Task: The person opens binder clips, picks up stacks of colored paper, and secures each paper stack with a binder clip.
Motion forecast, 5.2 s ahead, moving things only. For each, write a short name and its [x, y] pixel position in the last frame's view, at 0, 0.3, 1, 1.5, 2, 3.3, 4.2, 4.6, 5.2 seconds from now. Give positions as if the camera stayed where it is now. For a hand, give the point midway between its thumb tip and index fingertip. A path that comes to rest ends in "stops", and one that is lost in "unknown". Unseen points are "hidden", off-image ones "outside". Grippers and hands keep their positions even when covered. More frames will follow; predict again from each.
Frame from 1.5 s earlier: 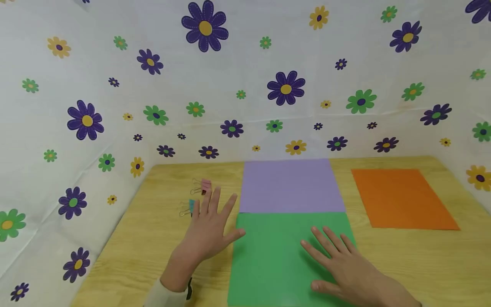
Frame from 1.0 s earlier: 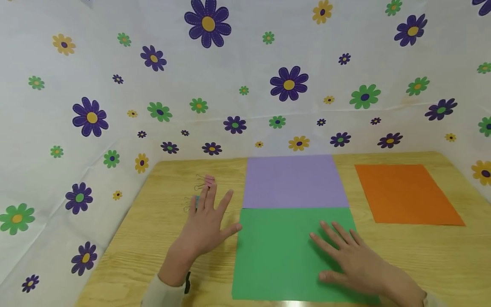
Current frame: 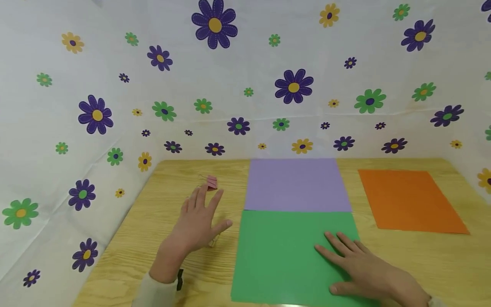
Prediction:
left hand: [219, 201] [205, 196] [181, 200] [183, 219] [187, 228] [201, 231] [204, 224] [204, 230] [204, 225]

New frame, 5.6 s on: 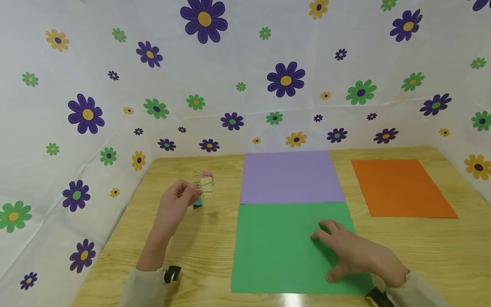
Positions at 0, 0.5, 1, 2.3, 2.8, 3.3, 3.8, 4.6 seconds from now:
yellow binder clip: [206, 186] [187, 175] [187, 173] [192, 172] [186, 170] [184, 177] [183, 173] [182, 171]
left hand: [193, 187] [180, 181] [184, 180] [188, 179] [182, 179] [178, 186] [178, 182] [177, 179]
right hand: [306, 253] [306, 253] [305, 252] [316, 227] [321, 224] [321, 230] [322, 230] [328, 215]

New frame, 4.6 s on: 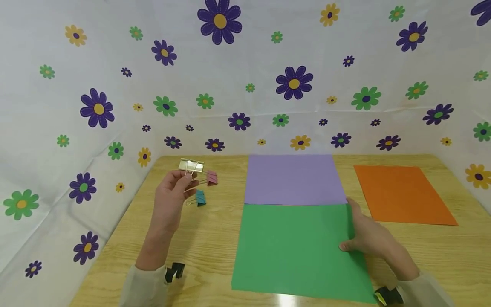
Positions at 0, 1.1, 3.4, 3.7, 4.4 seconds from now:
yellow binder clip: [191, 166] [191, 167] [207, 150] [212, 152] [208, 151]
green paper stack: [300, 249] [312, 238] hidden [328, 165] [336, 181]
left hand: [186, 174] [183, 173] [200, 159] stops

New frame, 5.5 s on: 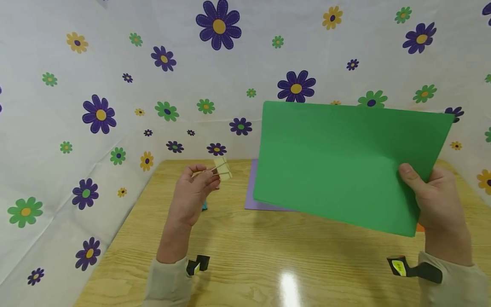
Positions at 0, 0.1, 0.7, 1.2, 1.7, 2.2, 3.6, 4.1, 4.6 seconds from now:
yellow binder clip: [222, 168] [223, 169] [225, 171] [226, 172] [228, 171] [222, 163] [219, 173] [218, 182] [220, 183]
green paper stack: [344, 165] [343, 165] [340, 170] [339, 172] [337, 173] [335, 174] [330, 176] [329, 178] [326, 185]
right hand: [381, 161] [380, 162] [376, 164] [377, 165] [375, 167] [372, 167] [367, 169] [366, 169] [363, 172]

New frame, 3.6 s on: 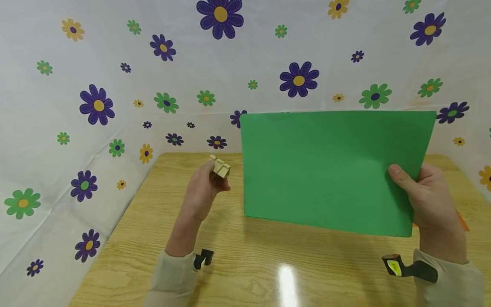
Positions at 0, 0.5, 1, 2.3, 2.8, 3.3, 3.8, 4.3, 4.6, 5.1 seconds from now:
yellow binder clip: [220, 167] [219, 176] [220, 177] [232, 183] [233, 184] stops
green paper stack: [332, 171] [331, 173] [329, 180] [326, 181] [326, 181] [325, 181] [321, 184] stops
left hand: [214, 166] [205, 168] [206, 172] [213, 176] [213, 177] [215, 178] stops
right hand: [371, 164] [370, 164] [367, 167] [363, 168] [363, 167] [362, 168] [358, 169] stops

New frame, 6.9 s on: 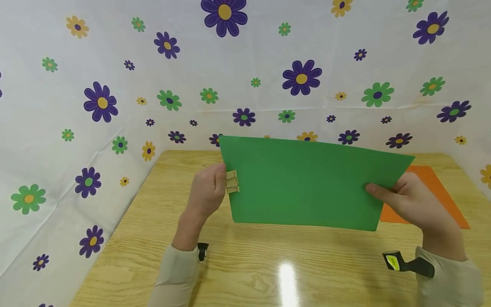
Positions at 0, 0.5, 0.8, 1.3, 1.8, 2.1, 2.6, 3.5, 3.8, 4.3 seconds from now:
yellow binder clip: [232, 182] [235, 184] [239, 188] [237, 198] [241, 211] [241, 218] [244, 225] [249, 229] stops
green paper stack: [308, 183] [307, 183] [307, 189] [303, 206] [305, 225] [303, 232] [304, 236] [306, 242] [306, 245] [306, 247]
left hand: [216, 174] [224, 178] [230, 182] [228, 195] [233, 209] [232, 217] [236, 222] [242, 222] [239, 225] [239, 226]
right hand: [348, 181] [346, 178] [345, 184] [341, 196] [337, 208] [335, 213] [350, 230] [347, 235] [348, 239] [349, 242]

